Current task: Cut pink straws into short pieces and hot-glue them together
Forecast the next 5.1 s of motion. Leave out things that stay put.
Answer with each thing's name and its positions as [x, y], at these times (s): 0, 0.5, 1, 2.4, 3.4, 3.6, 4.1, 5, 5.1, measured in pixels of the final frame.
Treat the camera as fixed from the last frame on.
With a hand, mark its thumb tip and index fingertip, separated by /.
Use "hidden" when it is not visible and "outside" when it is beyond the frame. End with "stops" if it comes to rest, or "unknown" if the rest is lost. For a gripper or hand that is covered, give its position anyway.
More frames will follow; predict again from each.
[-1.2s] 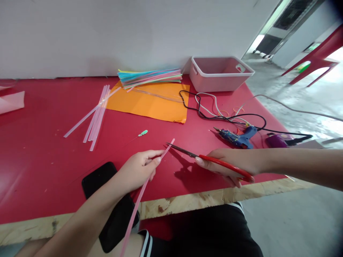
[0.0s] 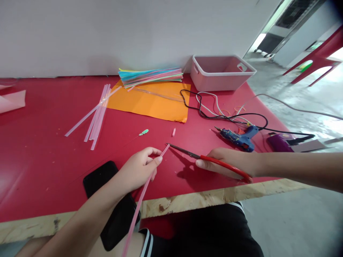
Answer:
pink plastic straw: [143, 193] [145, 193] [147, 197] [128, 200] [136, 199] [137, 199] [137, 199] [135, 203] [134, 204]
left hand: [162, 157]/[162, 158] [158, 154]/[156, 161] [163, 150]/[163, 157] [155, 165]/[154, 169] [161, 166]/[164, 167] [162, 167]/[165, 167] [164, 166]/[165, 166] [162, 164]/[161, 171] [162, 163]/[161, 170]
right hand: [194, 169]/[221, 170] [198, 168]/[227, 178] [196, 171]/[224, 178] [194, 173]/[222, 172] unknown

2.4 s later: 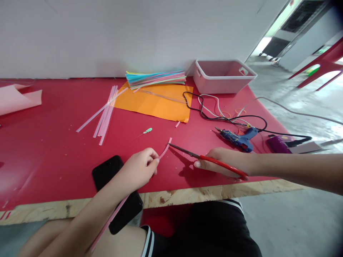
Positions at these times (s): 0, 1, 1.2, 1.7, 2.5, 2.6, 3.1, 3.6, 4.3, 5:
pink plastic straw: [132, 191] [139, 191] [140, 191] [140, 191] [138, 194] [137, 194] [141, 188] [144, 174] [152, 187] [128, 175]
scissors with red and yellow handles: [202, 158] [200, 155] [200, 155] [199, 156] [198, 155] [200, 155] [206, 153] [185, 162] [182, 164] [192, 133]
short pink straw piece: hidden hidden hidden hidden hidden hidden [197, 143] [197, 143] [181, 128] [180, 127]
left hand: [157, 160]/[156, 164] [163, 162]/[165, 163] [164, 163]/[166, 163] [165, 162]/[167, 162] [164, 160]/[163, 167] [163, 159]/[163, 166] [160, 158]/[161, 152] [146, 143]/[144, 141] [164, 156]/[163, 154] [143, 139]/[140, 148]

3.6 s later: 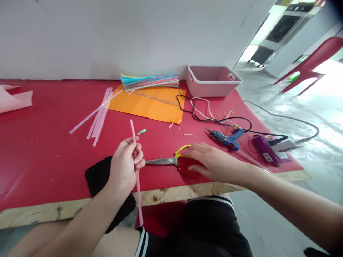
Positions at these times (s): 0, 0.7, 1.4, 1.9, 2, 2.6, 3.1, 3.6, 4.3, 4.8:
pink plastic straw: [137, 173] [145, 185] [122, 174] [134, 172] [132, 175] [141, 173] [145, 172] [142, 174] [134, 172] [139, 163]
scissors with red and yellow handles: [177, 161] [174, 163] [183, 133] [178, 143] [176, 147] [176, 152] [174, 150] [173, 145] [174, 142] [183, 125]
short pink straw piece: [188, 135] [174, 129] stops
left hand: [140, 143]/[138, 141] [157, 156]/[156, 153] [136, 140]/[133, 148] [140, 144]/[140, 144] [143, 143]/[142, 147] [154, 138]/[152, 146] [158, 141]/[155, 147] [158, 134]/[156, 143] [155, 137]/[156, 139] [152, 132]/[154, 136]
right hand: [190, 166]/[180, 158] [181, 127]/[173, 129] [181, 146]/[190, 147] [175, 156]/[188, 153] [173, 162]/[187, 156] [170, 170]/[185, 162] [177, 154]/[184, 173] [175, 146]/[183, 165] [178, 138]/[178, 159] [193, 121]/[182, 148]

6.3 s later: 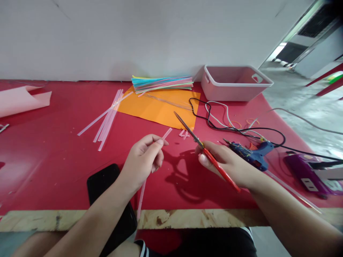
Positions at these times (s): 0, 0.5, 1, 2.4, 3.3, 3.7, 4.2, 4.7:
pink plastic straw: [147, 171] [150, 175] [150, 175] [150, 169] [154, 168] [154, 169] [153, 165] [157, 160]
scissors with red and yellow handles: [203, 147] [195, 162] [192, 164] [198, 148] [195, 161] [194, 161] [197, 148] [195, 160]
left hand: [161, 141]/[165, 147] [169, 144]/[171, 149] [168, 143]/[172, 149] [165, 141]/[167, 149] [170, 143]/[174, 146] [170, 143]/[171, 150] [165, 138]/[171, 142] [167, 144]/[170, 149]
right hand: [193, 159]/[203, 162] [185, 176]/[198, 175] [184, 177]/[204, 183] [202, 150]/[198, 170] [194, 169]/[200, 180] [191, 167]/[204, 180] [200, 151]/[198, 170] [188, 172]/[196, 178]

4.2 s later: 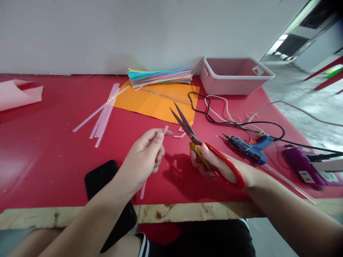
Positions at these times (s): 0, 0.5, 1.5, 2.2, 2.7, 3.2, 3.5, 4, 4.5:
pink plastic straw: [151, 160] [155, 155] [157, 153] [157, 151] [157, 150] [157, 150] [157, 149] [157, 144] [161, 145]
scissors with red and yellow handles: [197, 143] [194, 155] [195, 154] [195, 153] [190, 157] [190, 158] [192, 157] [197, 154] [193, 158]
left hand: [163, 133]/[170, 137] [166, 138]/[168, 143] [166, 138]/[166, 142] [164, 136]/[164, 143] [165, 141]/[168, 143] [163, 140]/[167, 143] [162, 140]/[161, 146] [163, 139]/[169, 144] [168, 142]/[176, 148]
right hand: [199, 145]/[198, 164] [188, 167]/[196, 172] [190, 161]/[203, 174] [195, 162]/[198, 172] [182, 170]/[190, 173] [180, 168]/[192, 175] [185, 165]/[198, 175] [194, 162]/[196, 170] [185, 172]/[193, 174]

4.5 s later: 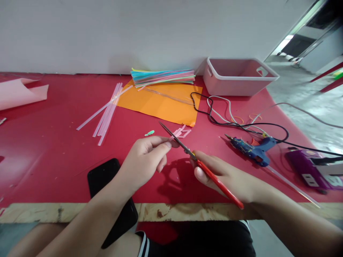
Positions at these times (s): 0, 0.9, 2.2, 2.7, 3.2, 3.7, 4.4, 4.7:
pink plastic straw: [163, 145] [159, 143] [163, 142] [168, 137] [162, 136] [170, 137] [168, 139] [168, 139]
scissors with red and yellow handles: [195, 158] hidden [192, 157] [196, 152] [200, 146] [197, 156] [195, 158] [195, 158]
left hand: [170, 142]/[178, 148] [162, 135]/[162, 146] [167, 138]/[164, 148] [166, 137]/[162, 148] [161, 137]/[159, 145] [166, 140]/[164, 149] stops

